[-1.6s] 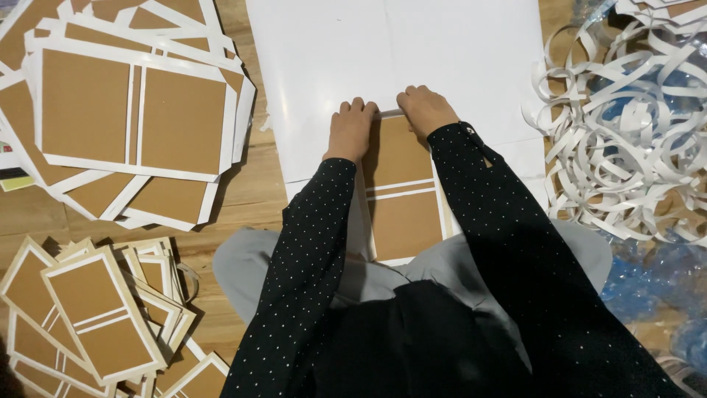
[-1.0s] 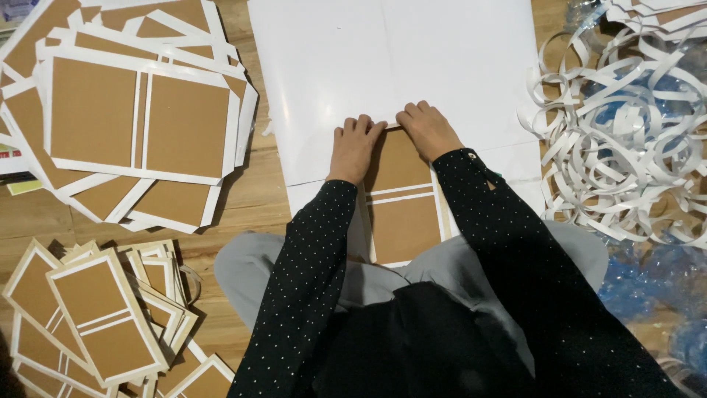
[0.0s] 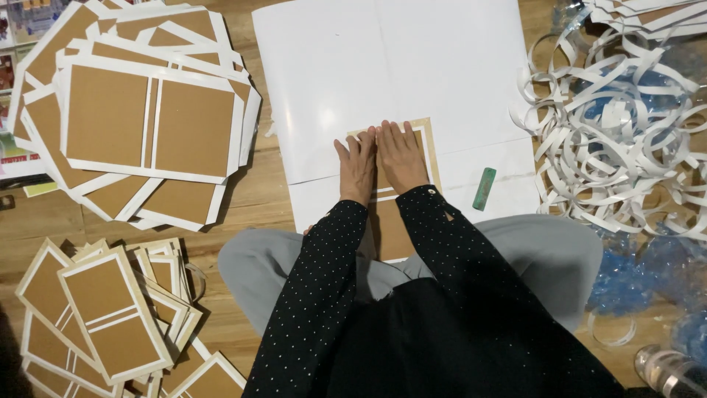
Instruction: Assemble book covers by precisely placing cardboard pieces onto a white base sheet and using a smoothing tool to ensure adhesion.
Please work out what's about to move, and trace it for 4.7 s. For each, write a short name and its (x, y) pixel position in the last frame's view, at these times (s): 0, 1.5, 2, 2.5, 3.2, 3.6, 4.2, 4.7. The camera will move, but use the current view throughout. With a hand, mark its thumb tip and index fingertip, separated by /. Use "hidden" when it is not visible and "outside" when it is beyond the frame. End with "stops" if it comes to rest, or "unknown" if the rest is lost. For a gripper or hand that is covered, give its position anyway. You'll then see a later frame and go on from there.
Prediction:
brown cardboard book cover with cream edges: (394, 191) (375, 154) (376, 151) (379, 158) (392, 179) (404, 186) (395, 195) (395, 198)
small green smoothing tool: (484, 189) (459, 177) (438, 111) (461, 214) (489, 232) stops
left hand: (363, 163)/(369, 133) (414, 188)/(401, 153) (414, 187)/(401, 151) (410, 193)/(405, 157) (417, 219)/(417, 186) (389, 176)/(378, 151) (346, 138)/(342, 133) (348, 144)/(347, 139)
right hand: (386, 155)/(379, 132) (455, 183)/(459, 169) (437, 125)/(443, 115) (459, 214)/(460, 202) (428, 198)/(436, 201) (439, 175)/(447, 166) (430, 171)/(432, 161) (352, 135)/(353, 142)

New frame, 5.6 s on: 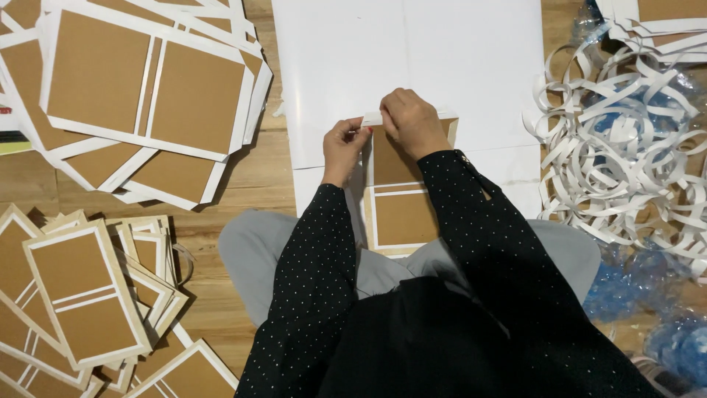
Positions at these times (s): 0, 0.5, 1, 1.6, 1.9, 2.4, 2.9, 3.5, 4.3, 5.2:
brown cardboard book cover with cream edges: (407, 187) (408, 189) (409, 192) (406, 190) (405, 188) (407, 184) (404, 180) (408, 176) (409, 171) (416, 171)
small green smoothing tool: (497, 222) (497, 222) (497, 222) hidden hidden hidden hidden hidden (489, 184) (475, 105)
white tape backing strip: (387, 116) (411, 108) (558, 112) (523, 140) stops
left hand: (371, 130)/(367, 121) (370, 132)/(367, 121) (380, 130)/(376, 113) (373, 132)/(385, 111) (372, 130)/(386, 111) (377, 129)/(395, 114) (385, 141)/(399, 112) (366, 144)/(367, 117) (397, 173)/(372, 137) (401, 167)/(376, 132)
right hand: (384, 108)/(387, 111) (420, 95)/(419, 92) (585, 121)/(586, 98) (422, 132)/(420, 110) (422, 129)/(418, 109) (429, 126)/(418, 113) (423, 134)/(415, 115) (448, 130)/(446, 111) (496, 189)/(498, 182) (476, 120)/(484, 116)

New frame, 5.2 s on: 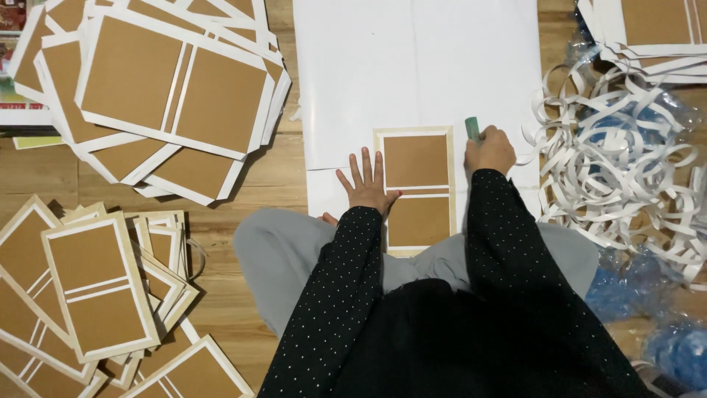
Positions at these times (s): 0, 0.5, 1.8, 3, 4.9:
brown cardboard book cover with cream edges: (415, 191) (415, 183) (9, 283) stops
brown cardboard book cover with white flaps: (178, 87) (178, 87) (178, 87) (408, 150) (401, 179)
small green smoothing tool: (473, 130) (476, 175) (496, 185) (518, 184) (518, 184)
left hand: (401, 188)/(378, 154) (403, 194)/(379, 175) (178, 164)/(181, 165) (349, 148)/(318, 137) (342, 150)/(336, 134)
right hand: (474, 145)/(482, 142) (454, 201)/(462, 196) (492, 192)/(510, 179) (469, 181)/(475, 169) (661, 192)/(653, 172)

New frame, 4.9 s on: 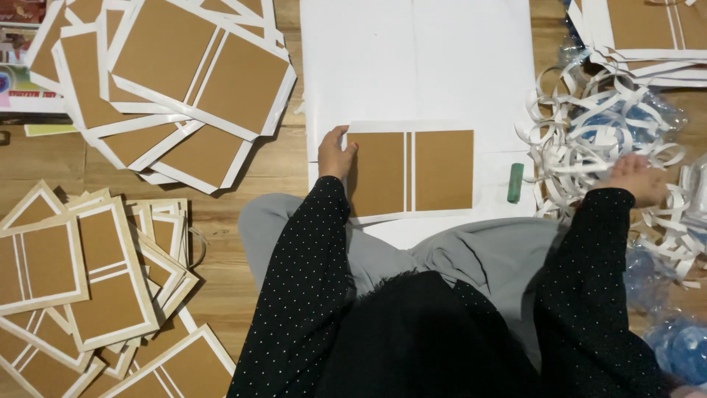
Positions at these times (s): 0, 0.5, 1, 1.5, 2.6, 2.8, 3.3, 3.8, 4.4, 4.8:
brown cardboard book cover with white flaps: (409, 171) (412, 183) (412, 193) (409, 195) (412, 194) (412, 193) (406, 190) (404, 191) (406, 187) (408, 184)
left hand: (354, 143)/(348, 128) (363, 150)/(364, 132) (396, 158)/(402, 139) (396, 169)/(407, 143) (394, 176)/(415, 155) (395, 175)/(414, 153) (383, 165)/(390, 145) (379, 169)/(362, 146) (398, 174)/(413, 148) (396, 167)/(407, 143)
right hand: (653, 181)/(646, 165) (434, 157)/(437, 126) (429, 166)/(429, 148) (432, 174)/(434, 151) (433, 168)/(429, 155) (433, 170)/(428, 154) (439, 172)/(436, 152) (454, 174)/(457, 153) (426, 171)/(430, 148) (424, 164)/(430, 144)

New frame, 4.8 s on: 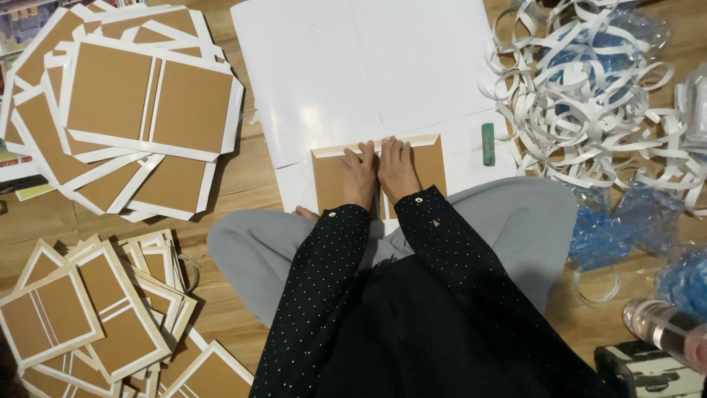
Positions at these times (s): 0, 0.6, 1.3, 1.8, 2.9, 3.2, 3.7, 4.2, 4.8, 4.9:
brown cardboard book cover with white flaps: (380, 184) (382, 186) (383, 186) (381, 178) (382, 180) (383, 183) (383, 103) (374, 109) (374, 102) (374, 102)
small green smoothing tool: (488, 144) (488, 144) (488, 144) (488, 144) (488, 144) (488, 144) (488, 144) (494, 122) (416, 141) (415, 133)
left hand: (362, 171)/(367, 145) (330, 190)/(326, 156) (330, 188)/(315, 164) (325, 175)/(313, 155) (325, 171)/(315, 151) (327, 175)/(317, 149) (355, 149)/(323, 127) (384, 168)/(371, 138) (390, 163)/(371, 131) (390, 163)/(371, 132)
right hand: (386, 164)/(388, 142) (432, 164)/(434, 143) (442, 156)/(442, 135) (447, 151)/(446, 131) (431, 140)/(428, 129) (427, 134)/(431, 134) (445, 135)/(442, 134) (478, 128)/(496, 115) (424, 153)/(422, 144) (424, 144)/(421, 138)

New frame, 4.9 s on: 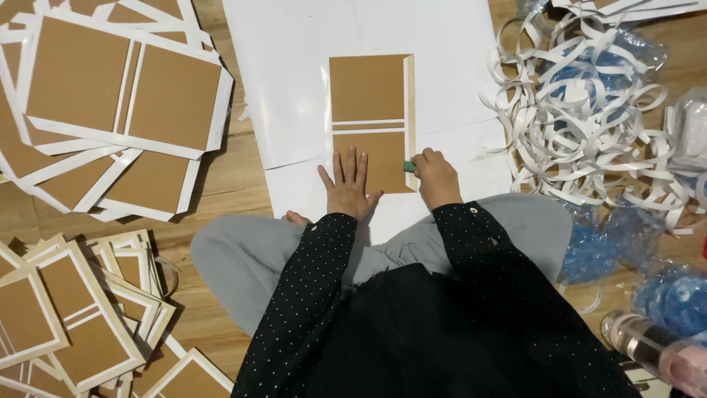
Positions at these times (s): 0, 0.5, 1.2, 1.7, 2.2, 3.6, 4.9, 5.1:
brown cardboard book cover with white flaps: (369, 126) (373, 124) (370, 126) (365, 132) (355, 141) (389, 161) (381, 187) (381, 187)
small green smoothing tool: (411, 167) (410, 77) (408, 107) (409, 188) (454, 180) (476, 183) stops
left hand: (383, 190)/(364, 156) (387, 188)/(367, 150) (384, 190)/(366, 154) (377, 195)/(359, 163) (362, 206)/(343, 176) (343, 193)/(310, 179) (332, 185)/(332, 172) (330, 186)/(330, 171)
right hand: (418, 172)/(416, 165) (424, 81)/(417, 75) (417, 110)/(416, 105) (419, 198)/(414, 191) (452, 199)/(458, 178) (380, 226)/(385, 235) (320, 171)/(319, 175) (318, 168)/(319, 169)

